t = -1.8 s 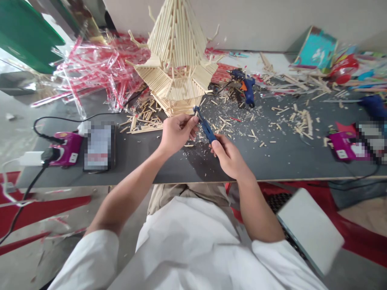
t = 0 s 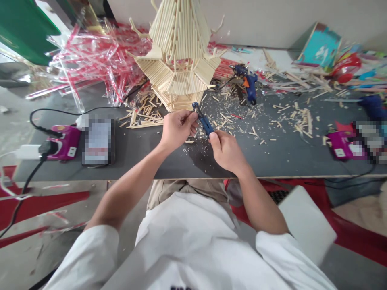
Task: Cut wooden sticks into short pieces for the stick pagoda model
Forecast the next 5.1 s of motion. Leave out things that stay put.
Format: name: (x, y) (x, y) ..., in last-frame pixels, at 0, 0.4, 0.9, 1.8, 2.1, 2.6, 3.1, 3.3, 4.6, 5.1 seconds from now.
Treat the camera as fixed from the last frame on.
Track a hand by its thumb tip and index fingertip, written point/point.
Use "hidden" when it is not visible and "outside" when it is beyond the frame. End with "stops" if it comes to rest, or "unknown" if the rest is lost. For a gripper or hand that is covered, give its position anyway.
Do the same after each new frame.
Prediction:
blue cutting pliers: (206, 125) (206, 125) (207, 125) (236, 127) (248, 122) (248, 122) (248, 122) (248, 122) (241, 124) (215, 126)
short wooden stick: (195, 111) (195, 112) (196, 112) (200, 118) (204, 122) (209, 128) (212, 123) (208, 127) (200, 120) (196, 115)
left hand: (201, 112)/(196, 124) (202, 111)/(197, 124) (201, 110)/(197, 122) (201, 119)/(202, 123) (203, 124)/(206, 125) (203, 130)/(212, 126) (206, 119)/(204, 122) (211, 126)/(205, 135) (205, 122)/(200, 125) (203, 119)/(197, 123)
right hand: (211, 132)/(212, 146) (210, 133)/(210, 144) (211, 133)/(211, 141) (232, 135)/(248, 125) (219, 133)/(218, 126) (208, 133)/(210, 124) (210, 129)/(213, 119) (209, 132)/(207, 120) (241, 132)/(248, 121) (217, 132)/(222, 145)

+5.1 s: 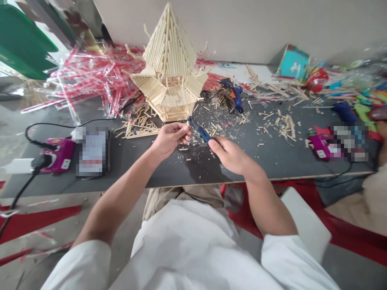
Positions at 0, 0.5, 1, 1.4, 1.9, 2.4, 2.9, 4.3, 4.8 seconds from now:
blue cutting pliers: (204, 135) (200, 136) (199, 136) (198, 136) stops
right hand: (207, 140)/(214, 151) (204, 140)/(207, 150) (205, 140)/(203, 144) (203, 139)/(209, 152) (200, 141)/(207, 153) (199, 141)/(208, 153) (202, 138)/(209, 153) stops

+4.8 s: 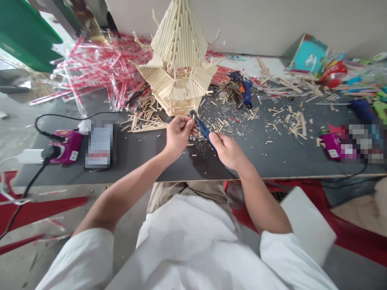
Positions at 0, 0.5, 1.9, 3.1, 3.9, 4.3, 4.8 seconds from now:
blue cutting pliers: (204, 130) (204, 129) (203, 129) (215, 122) (239, 130) stops
short wooden stick: (193, 118) (193, 116) (191, 117) (194, 117) (183, 138) stops
left hand: (197, 118)/(192, 122) (196, 117)/(191, 121) (197, 119)/(192, 131) (196, 119)/(194, 133) (180, 142)/(179, 139) (172, 130)/(172, 132) (168, 132)/(171, 134)
right hand: (209, 131)/(215, 147) (209, 132)/(213, 146) (208, 132)/(213, 149) (218, 130)/(220, 142) (236, 136)/(249, 133) stops

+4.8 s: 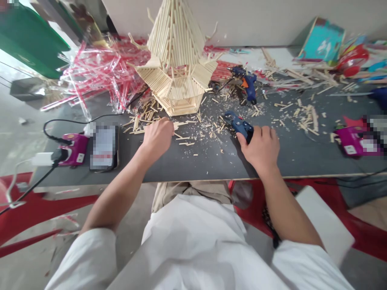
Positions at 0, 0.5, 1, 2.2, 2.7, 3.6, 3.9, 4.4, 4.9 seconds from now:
blue cutting pliers: (242, 128) (245, 126) (226, 129) (229, 131) (219, 132) (215, 130) (214, 129) (215, 130) (218, 127)
left hand: (169, 132)/(172, 134) (184, 129)/(189, 132) (210, 114)/(207, 115) (206, 120)/(205, 120) (213, 120)/(205, 129) (205, 119)/(202, 127) (204, 120)/(203, 127) (208, 119)/(204, 127) (208, 116)/(204, 124)
right hand: (239, 135)/(253, 131) (243, 130)/(250, 131) (232, 129)/(231, 149) (227, 136)/(230, 146) (216, 142)/(220, 143) (215, 137)/(220, 146) (214, 138)/(222, 147) (215, 139)/(222, 147) (216, 134)/(219, 143)

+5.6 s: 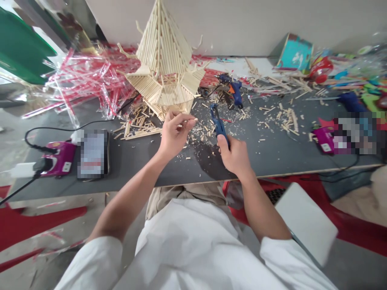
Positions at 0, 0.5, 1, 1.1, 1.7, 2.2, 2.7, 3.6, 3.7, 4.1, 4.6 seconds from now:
blue cutting pliers: (220, 127) (217, 129) (231, 118) (230, 117) (219, 110) (215, 110) (215, 130) (205, 133) (205, 133) (203, 134) (202, 135)
short wooden stick: (194, 120) (196, 126) (204, 128) (203, 128) (202, 135) (200, 135) (196, 128) (193, 124) (193, 123) (192, 124) (191, 126)
left hand: (195, 121)/(193, 122) (203, 127)/(196, 129) (202, 129)/(197, 129) (205, 130)/(198, 131) (205, 139)/(200, 136) (205, 138)/(202, 142) (200, 128)/(197, 133) (199, 124)/(194, 130) (198, 123)/(194, 130) (197, 124)/(193, 131) (197, 126)/(192, 134)
right hand: (218, 135)/(218, 148) (214, 136)/(216, 148) (205, 128)/(207, 129) (204, 129)/(207, 128) (200, 130)/(207, 129) (199, 132)/(204, 130) (210, 134)/(215, 149) (204, 140)/(213, 150) (206, 138)/(213, 150) stops

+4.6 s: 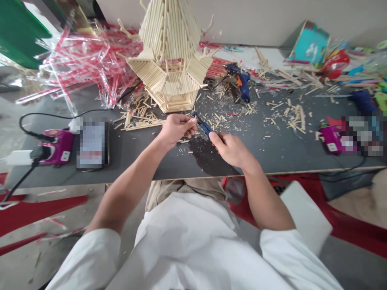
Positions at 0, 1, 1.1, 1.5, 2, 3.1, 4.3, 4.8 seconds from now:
blue cutting pliers: (206, 129) (203, 130) (203, 129) (204, 129) (207, 130) (206, 130) (205, 130) (222, 124)
right hand: (209, 133)/(215, 148) (206, 133)/(214, 150) (205, 132)/(214, 150) (206, 133)/(214, 150) (209, 132)/(215, 149) (208, 136)/(215, 149) (206, 136)/(213, 148) (221, 130)/(230, 135)

